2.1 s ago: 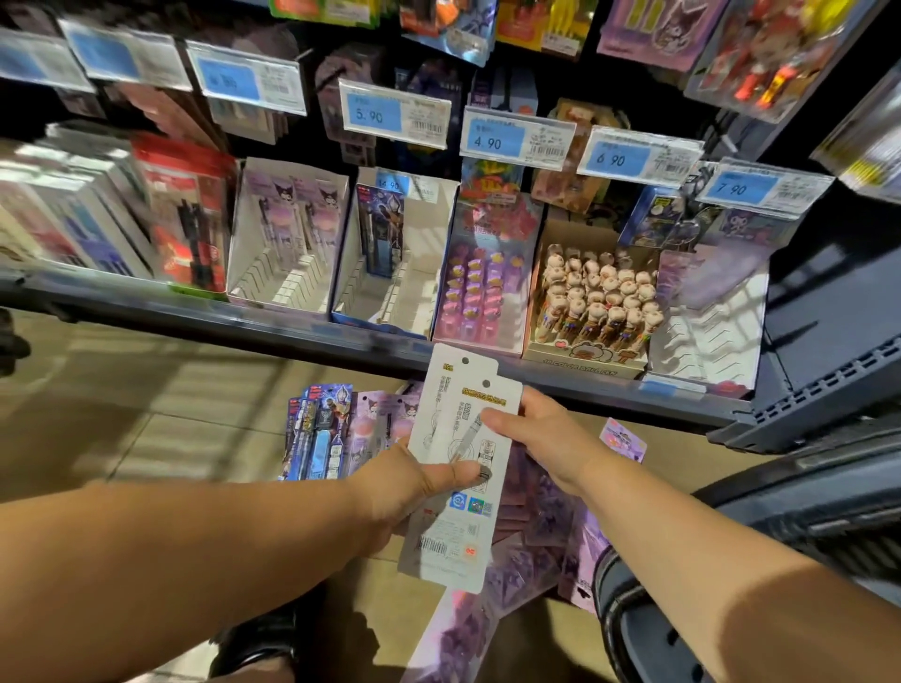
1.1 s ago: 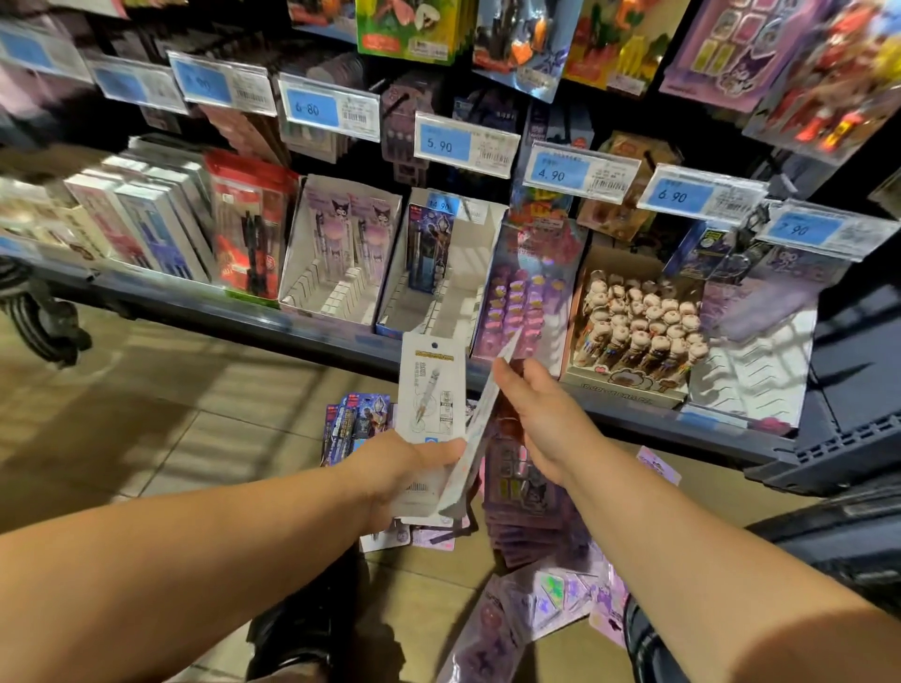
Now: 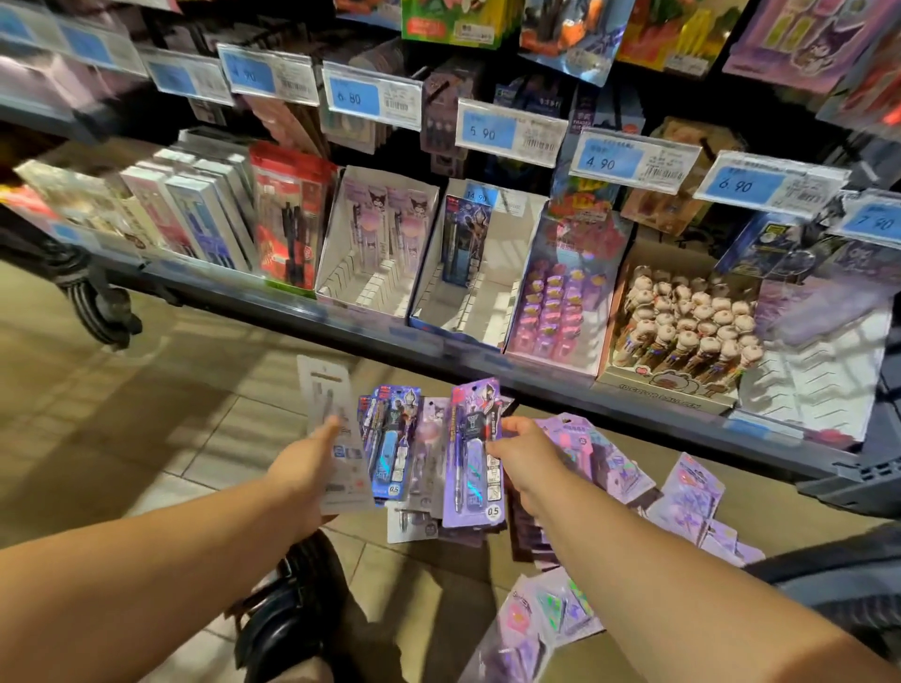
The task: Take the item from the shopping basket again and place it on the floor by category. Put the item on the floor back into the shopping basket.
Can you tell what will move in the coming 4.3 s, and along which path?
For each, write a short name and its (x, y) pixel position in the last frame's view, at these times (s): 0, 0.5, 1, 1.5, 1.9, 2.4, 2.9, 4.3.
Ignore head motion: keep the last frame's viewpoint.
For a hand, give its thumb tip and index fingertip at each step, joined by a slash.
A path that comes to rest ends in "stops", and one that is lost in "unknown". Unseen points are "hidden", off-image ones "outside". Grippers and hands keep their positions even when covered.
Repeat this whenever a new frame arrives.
purple mechanical pencil pack: (474, 453) (414, 417) (412, 328) (412, 328) (412, 328) (412, 328) hidden hidden
purple mechanical pencil pack: (335, 434) (374, 416) (439, 363) (448, 363) (391, 413) (410, 454) hidden hidden
black shopping basket: (852, 591) (852, 591) (852, 591) (852, 591) (852, 591) (852, 591) outside outside
left hand: (342, 416)/(360, 436) (353, 401)/(389, 429) (432, 379)/(481, 409) (439, 435)/(442, 423) (389, 467)/(381, 461) (640, 440)/(633, 433) outside/(815, 551) outside
right hand: (485, 451)/(485, 433) (425, 425)/(415, 421) (432, 382)/(434, 385) (461, 401)/(453, 400) (446, 435)/(446, 431) (659, 400)/(645, 403) outside outside

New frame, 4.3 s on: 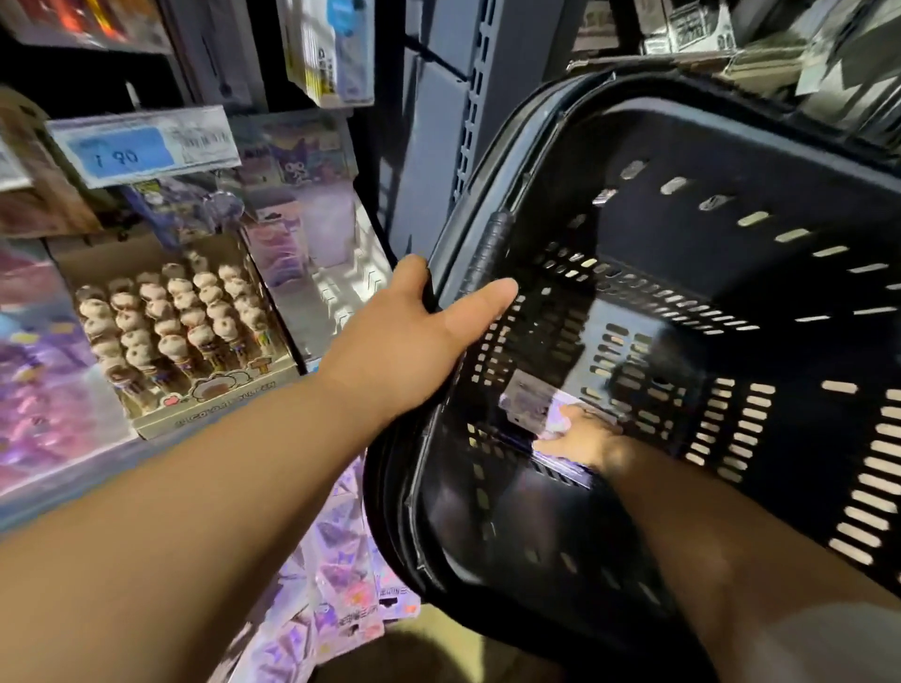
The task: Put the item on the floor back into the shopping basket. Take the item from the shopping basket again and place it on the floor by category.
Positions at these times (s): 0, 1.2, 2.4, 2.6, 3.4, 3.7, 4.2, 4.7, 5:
black shopping basket: (655, 366) (609, 346) (648, 336) (744, 326) (858, 333) (886, 329) (453, 520) stops
dark purple mechanical pencil pack: (549, 458) (540, 457) (548, 416) (587, 370) (783, 206) (814, 157) outside outside outside
pink triangular corner clip pack: (542, 408) (522, 418) (541, 389) (565, 334) (765, 162) (813, 124) (570, 207) (181, 400) outside
left hand: (518, 281)/(461, 291) (507, 271)/(461, 274) (534, 226)/(483, 237) (594, 161)/(501, 189) (656, 192)/(631, 176) (733, 170)/(666, 174) outside/(490, 5) outside outside
right hand: (533, 445)/(560, 422) (518, 444)/(536, 416) (546, 427)/(556, 403) (572, 381)/(581, 352) (718, 230)/(711, 203) (740, 183)/(746, 162) outside outside outside

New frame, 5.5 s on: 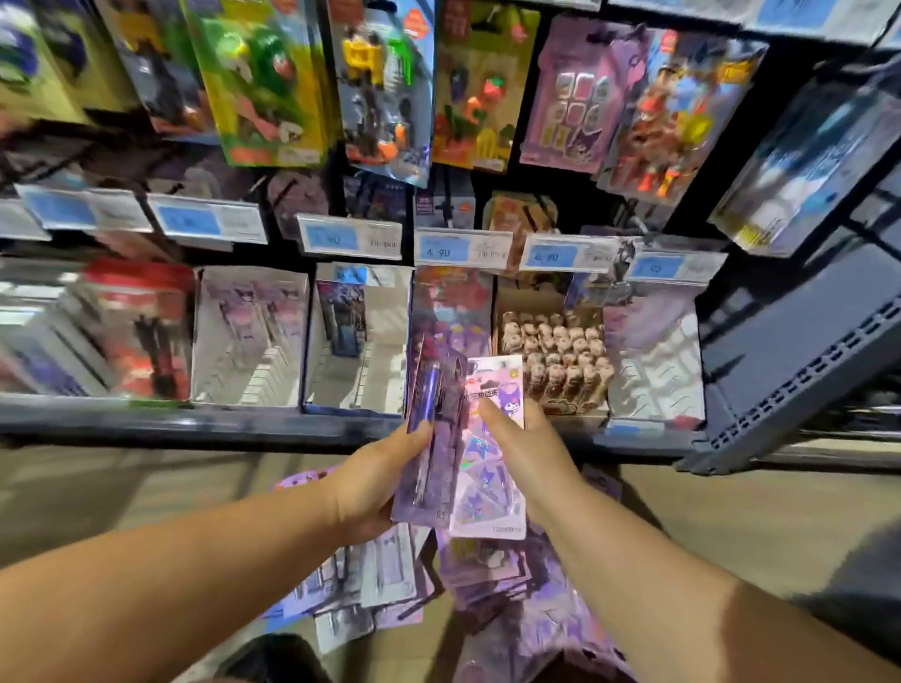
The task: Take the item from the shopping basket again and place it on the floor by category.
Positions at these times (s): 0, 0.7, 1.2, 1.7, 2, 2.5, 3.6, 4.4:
dark purple mechanical pencil pack: (431, 434) (293, 533) (298, 545) (299, 525) stops
pale lilac pen pack: hidden (338, 451) (331, 449) (322, 474) (326, 516) (378, 528) (428, 519) (428, 519)
pink triangular corner clip pack: (489, 448) (396, 480) (390, 480) (382, 488) (428, 466) (524, 479) (582, 552) (582, 536)
pink Kuromi eraser pack: (481, 558) (481, 558) (481, 558) (481, 558) (481, 558) (481, 558) (476, 534) (470, 526)
left hand: (433, 426)/(451, 425) (295, 540)/(303, 528) (302, 550)/(287, 552) (354, 471)/(370, 472) (329, 522)/(328, 518) (360, 529)/(369, 523) (479, 515)/(434, 483) (452, 537)/(450, 545)
right hand: (482, 399)/(489, 394) (398, 443)/(401, 435) (398, 444)/(400, 439) (398, 446)/(392, 448) (437, 432)/(436, 435) (529, 466)/(516, 453) (589, 544)/(597, 533) (491, 510)/(498, 512)

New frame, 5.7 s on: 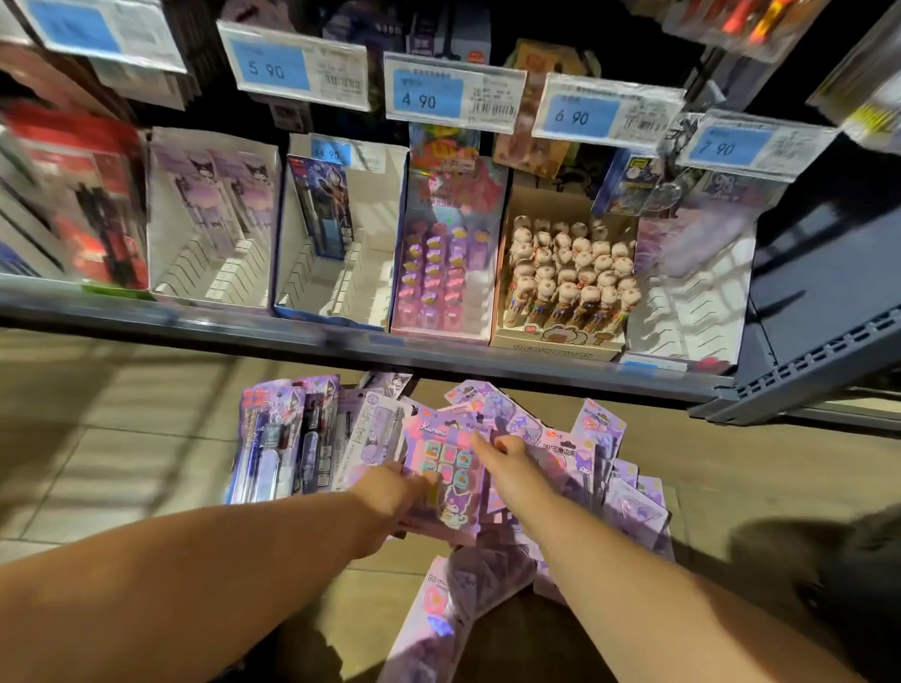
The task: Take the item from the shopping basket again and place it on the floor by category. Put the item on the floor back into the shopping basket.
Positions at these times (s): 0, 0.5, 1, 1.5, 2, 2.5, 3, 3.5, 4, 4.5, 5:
pink Kuromi eraser pack: (446, 475) (466, 452) (460, 459) (481, 429) (607, 283) outside hidden hidden hidden hidden hidden
pink Kuromi eraser pack: hidden hidden hidden (441, 394) (776, 324) hidden hidden hidden hidden hidden hidden
left hand: (437, 476)/(422, 487) (452, 457)/(436, 467) (451, 462)/(430, 470) (472, 436)/(438, 444) (535, 312)/(528, 298) (667, 118)/(645, 112) outside/(591, 2) outside outside (674, 46)/outside outside
right hand: (472, 429)/(491, 440) (464, 444)/(493, 442) (458, 445)/(485, 432) (483, 419)/(512, 421) (631, 265)/(591, 282) (794, 102)/(762, 102) (752, 39)/outside (710, 23)/outside outside outside outside

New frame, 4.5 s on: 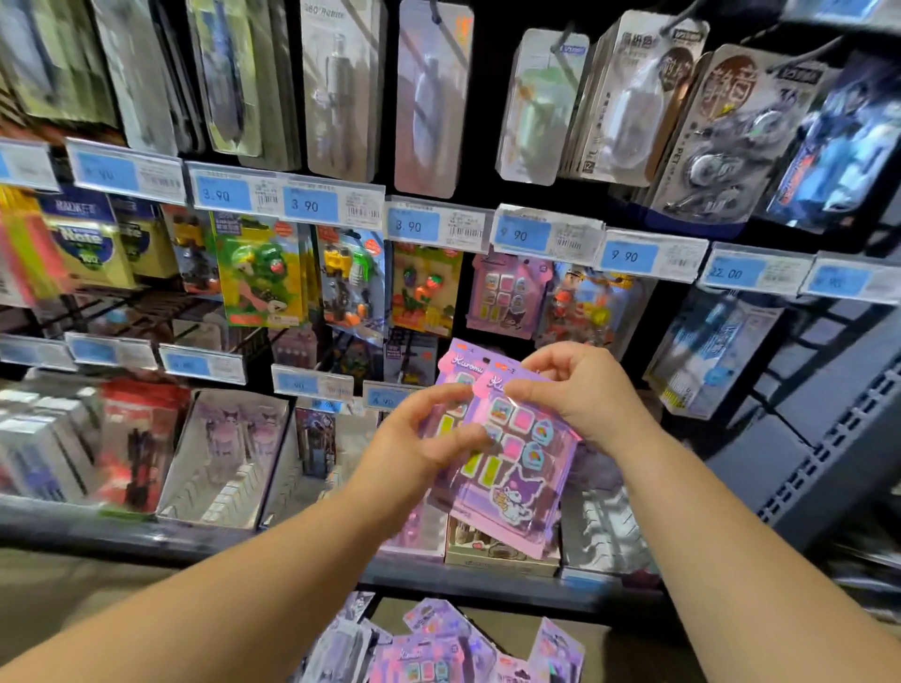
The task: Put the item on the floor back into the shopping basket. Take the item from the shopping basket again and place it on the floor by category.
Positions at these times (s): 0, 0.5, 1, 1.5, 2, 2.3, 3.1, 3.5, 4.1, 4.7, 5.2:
pink Kuromi eraser pack: (458, 401) (430, 359) (423, 349) (438, 346) (445, 346) (445, 345) (491, 364) (536, 345) (530, 322) (532, 302) (532, 302)
pink Kuromi eraser pack: (515, 458) (491, 379) (518, 330) (513, 309) (502, 296) (507, 295) (472, 262) (472, 262) hidden hidden hidden
pink Kuromi eraser pack: (425, 665) (425, 665) (425, 665) (425, 665) (425, 665) (425, 665) (425, 665) (425, 665) (425, 665) (425, 665) outside
left hand: (483, 426)/(475, 390) (472, 361)/(441, 338) (424, 336)/(391, 292) (432, 339)/(382, 300) (429, 332)/(412, 311) (429, 331)/(418, 312) (465, 355)/(457, 334) (497, 330)/(496, 317) (493, 316)/(474, 304) (447, 506)/(444, 494) outside
right hand: (500, 389)/(517, 375) (500, 383)/(506, 361) (536, 334)/(536, 316) (537, 326)/(543, 305) (536, 317)/(562, 299) (542, 318)/(566, 298) (491, 369)/(486, 357) (532, 346)/(533, 328) (528, 326)/(554, 321) (494, 488)/(494, 471) outside

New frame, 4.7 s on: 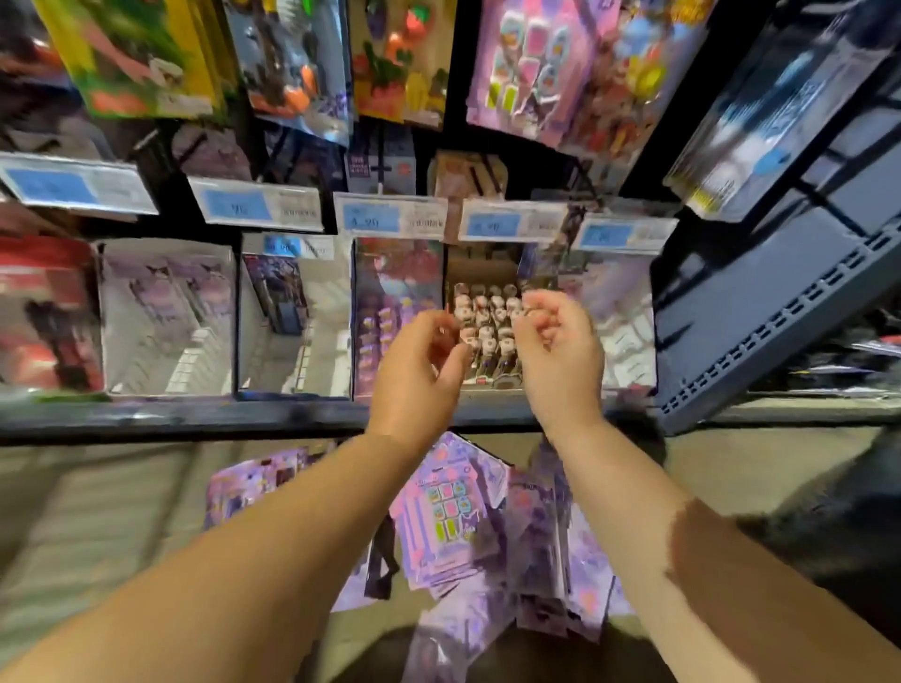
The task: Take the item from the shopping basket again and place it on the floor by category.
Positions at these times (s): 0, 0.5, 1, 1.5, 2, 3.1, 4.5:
pink Kuromi eraser pack: (450, 514) (448, 516) (446, 520) (460, 512) (480, 346) (581, 149) (560, 37)
pair of pink Kuromi eraser packs: (411, 532) (406, 510) (407, 512) (411, 503) (407, 352) (425, 88) (303, 46)
left hand: (466, 342)/(463, 329) (439, 543)/(420, 557) (438, 534)/(435, 544) (458, 520)/(420, 520) (476, 338)/(428, 338) (456, 213)/(465, 237) (352, 171)/(375, 177)
right hand: (520, 317)/(522, 296) (461, 507)/(475, 498) (445, 542)/(468, 515) (459, 528)/(469, 497) (484, 371)/(486, 339) (572, 202)/(590, 169) (575, 93)/(584, 66)

